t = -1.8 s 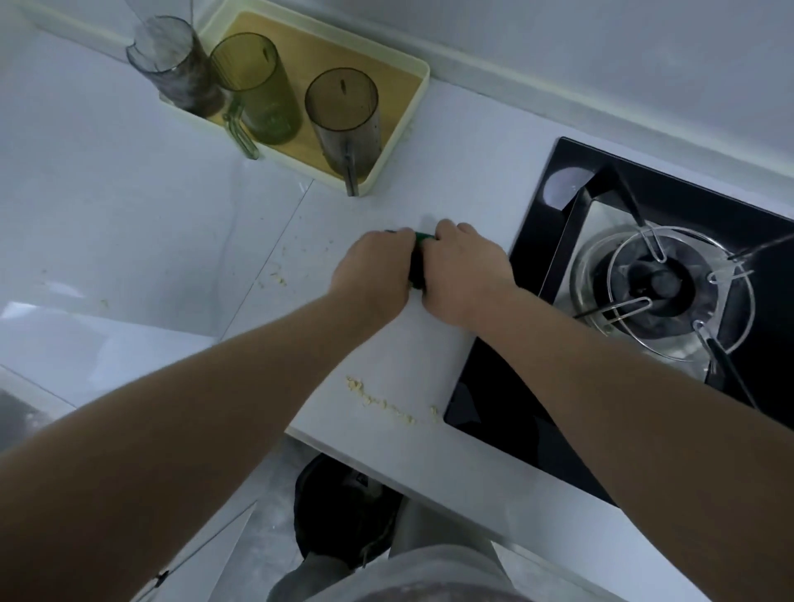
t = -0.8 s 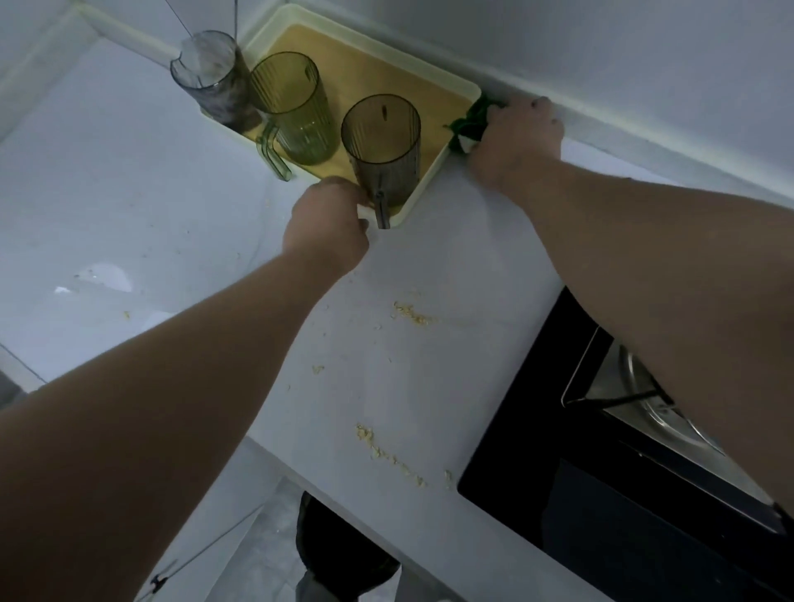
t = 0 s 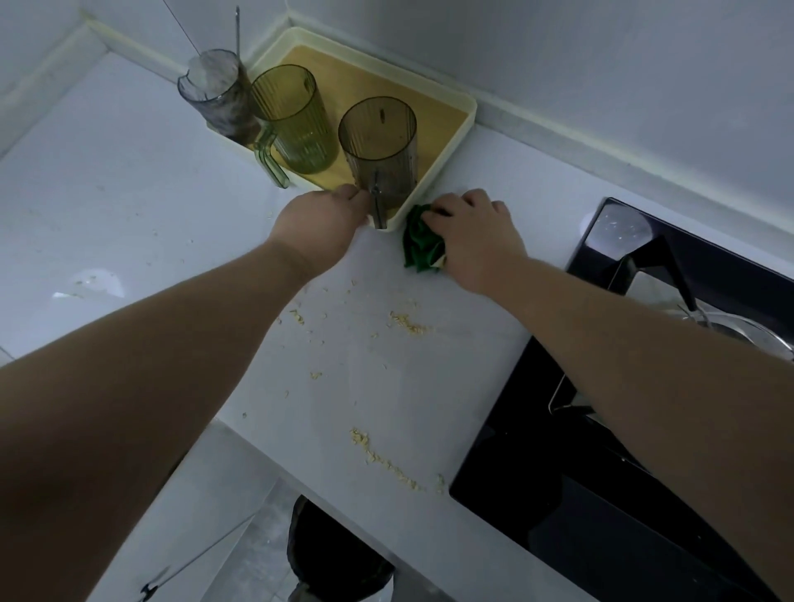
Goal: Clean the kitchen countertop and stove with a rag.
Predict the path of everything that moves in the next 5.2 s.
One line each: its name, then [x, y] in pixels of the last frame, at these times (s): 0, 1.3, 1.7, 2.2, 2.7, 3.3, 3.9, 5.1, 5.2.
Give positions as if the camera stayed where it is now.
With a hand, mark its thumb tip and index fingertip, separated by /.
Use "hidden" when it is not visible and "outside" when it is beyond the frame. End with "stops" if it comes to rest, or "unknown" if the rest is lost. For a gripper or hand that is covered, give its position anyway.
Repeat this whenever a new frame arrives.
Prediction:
green rag: [424, 238] [445, 136] [390, 212] [359, 267] [487, 203] [353, 344] [302, 312] [91, 66] [92, 71]
yellow tray with three cups: [345, 125] [343, 104] [339, 100] [341, 107] [341, 132] [332, 120] stops
left hand: [353, 214]/[354, 206] [343, 172]/[337, 162] [338, 164]/[332, 147] [346, 178]/[338, 167] [361, 219]/[361, 212] [293, 245]/[313, 215] [257, 345]/[220, 249] [67, 69]/[75, 60] [68, 68]/[78, 64]
right hand: [445, 246]/[424, 205] [449, 148]/[462, 139] [407, 224]/[409, 218] [381, 272]/[367, 266] [517, 219]/[513, 223] [368, 350]/[375, 352] [294, 324]/[297, 275] [90, 73]/[106, 63] [93, 82]/[111, 68]

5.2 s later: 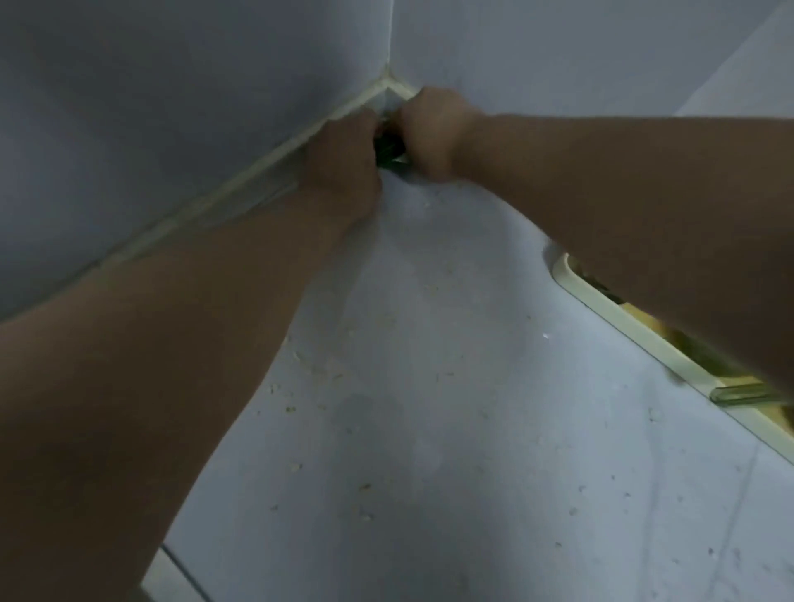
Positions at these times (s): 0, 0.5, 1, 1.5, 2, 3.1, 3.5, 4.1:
green rag: [390, 148] [474, 225] [534, 352] [650, 550] [595, 408] [462, 320] [543, 532] [339, 182]
left hand: [362, 137]/[366, 132] [466, 212]/[470, 198] [498, 359]/[511, 330] [607, 558]/[616, 515] [552, 406]/[567, 390] [430, 326]/[440, 302] [507, 546]/[516, 503] [305, 181]/[311, 171]
right hand: [393, 163]/[413, 149] [509, 246]/[520, 248] [575, 370]/[572, 366] [694, 567]/[703, 584] [663, 422]/[649, 432] [486, 340]/[479, 324] [589, 558]/[565, 536] [356, 181]/[358, 164]

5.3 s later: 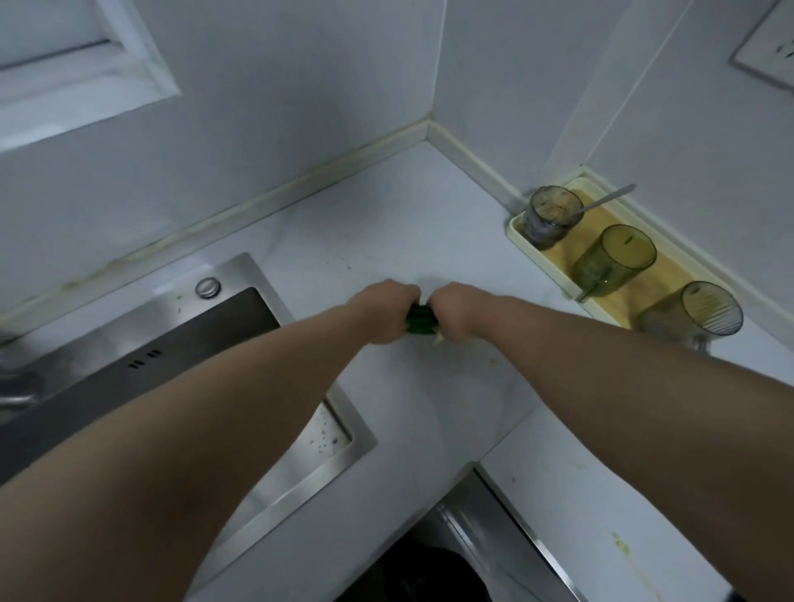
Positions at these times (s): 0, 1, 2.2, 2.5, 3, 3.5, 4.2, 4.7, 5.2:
green rag: [422, 320] [318, 205] [354, 268] [258, 220] [275, 241] [358, 349] [433, 408] [382, 422] [452, 391]
left hand: [402, 315]/[407, 308] [300, 212]/[303, 205] [327, 275]/[333, 269] [236, 229]/[244, 218] [265, 255]/[263, 252] [348, 367]/[346, 368] [424, 430]/[426, 429] [386, 449]/[388, 444] [466, 407]/[466, 413]
right hand: [443, 330]/[444, 321] [335, 219]/[336, 214] [377, 265]/[358, 272] [274, 216]/[262, 217] [294, 238]/[290, 236] [379, 343]/[362, 342] [454, 391]/[432, 398] [400, 404]/[388, 407] [469, 383]/[455, 382]

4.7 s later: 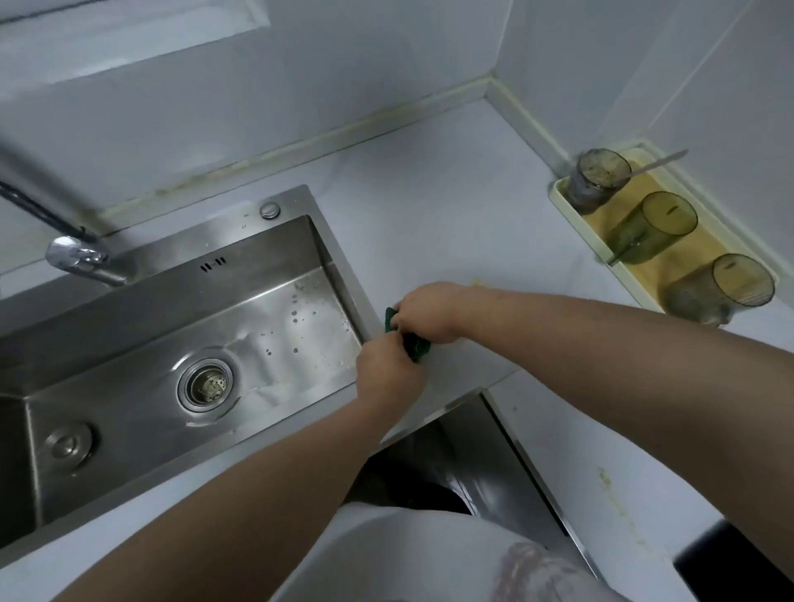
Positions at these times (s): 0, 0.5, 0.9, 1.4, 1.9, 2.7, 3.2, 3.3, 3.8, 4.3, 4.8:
green rag: [408, 338] [473, 325] [442, 286] [446, 263] [517, 330] [597, 412] [503, 261] [486, 250] [538, 295] [636, 394] [567, 293]
left hand: [408, 358]/[411, 354] [484, 338]/[483, 343] [443, 299]/[442, 303] [431, 267]/[427, 268] [507, 345]/[495, 345] [585, 422]/[573, 422] [486, 269]/[480, 275] [466, 258]/[464, 261] [523, 304]/[514, 307] [610, 400]/[605, 403] [544, 294]/[539, 301]
right hand: [425, 326]/[415, 329] [490, 321]/[478, 321] [452, 277]/[438, 288] [465, 262]/[441, 256] [538, 326]/[502, 320] [618, 406]/[588, 406] [527, 254]/[499, 262] [508, 244]/[481, 249] [553, 300]/[525, 292] [644, 398]/[618, 392] [593, 292]/[560, 287]

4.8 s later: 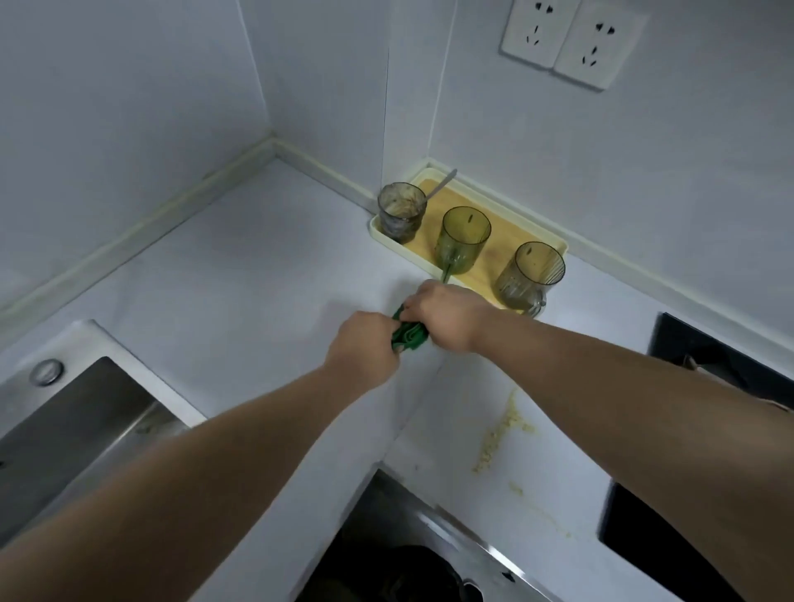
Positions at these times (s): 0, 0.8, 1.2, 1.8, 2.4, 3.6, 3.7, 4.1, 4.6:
green rag: [409, 331] [360, 253] [404, 288] [494, 351] [432, 340] [395, 334] [393, 333] [361, 301] [351, 284]
left hand: [390, 342]/[389, 350] [342, 270]/[348, 253] [381, 303]/[396, 291] [469, 365]/[483, 354] [404, 348]/[425, 331] [418, 262]/[424, 250] [418, 261]/[419, 255] [412, 251]/[408, 254] [431, 236]/[416, 240]
right hand: [431, 322]/[403, 326] [369, 266]/[374, 250] [412, 307]/[417, 288] [502, 370]/[502, 358] [456, 349]/[450, 327] [399, 354]/[391, 313] [398, 350]/[390, 312] [360, 319]/[364, 292] [336, 308]/[329, 277]

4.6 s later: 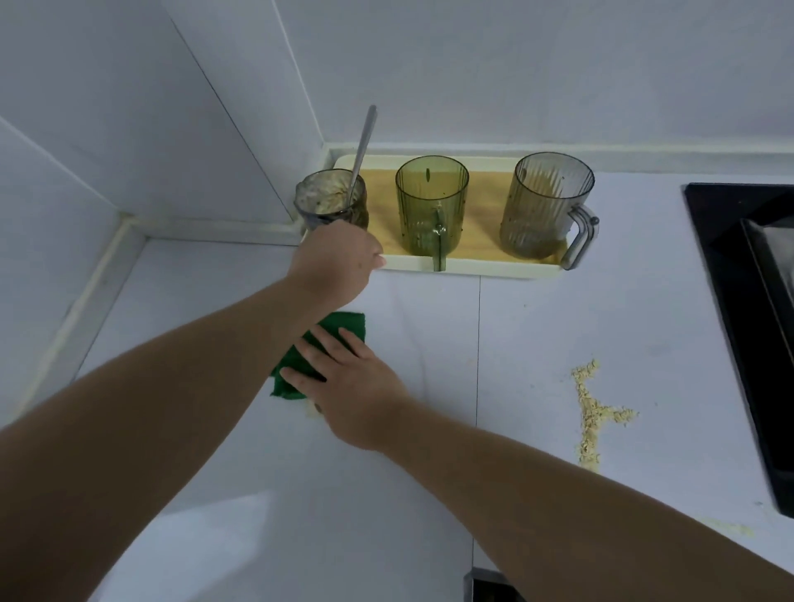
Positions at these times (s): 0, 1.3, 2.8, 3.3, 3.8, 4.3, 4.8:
green rag: [318, 355] [476, 293] [642, 223] [581, 367] [585, 422] [451, 353] [563, 452]
left hand: [381, 243]/[366, 256] [373, 245]/[357, 264] [475, 354]/[462, 323] [506, 513]/[491, 477] outside/[524, 562] outside/[510, 598] outside
right hand: [315, 396]/[286, 362] [456, 308]/[479, 281] [671, 222]/[650, 216] [606, 397]/[577, 367] [641, 420]/[581, 398] [478, 348]/[445, 331] [606, 443]/[558, 443]

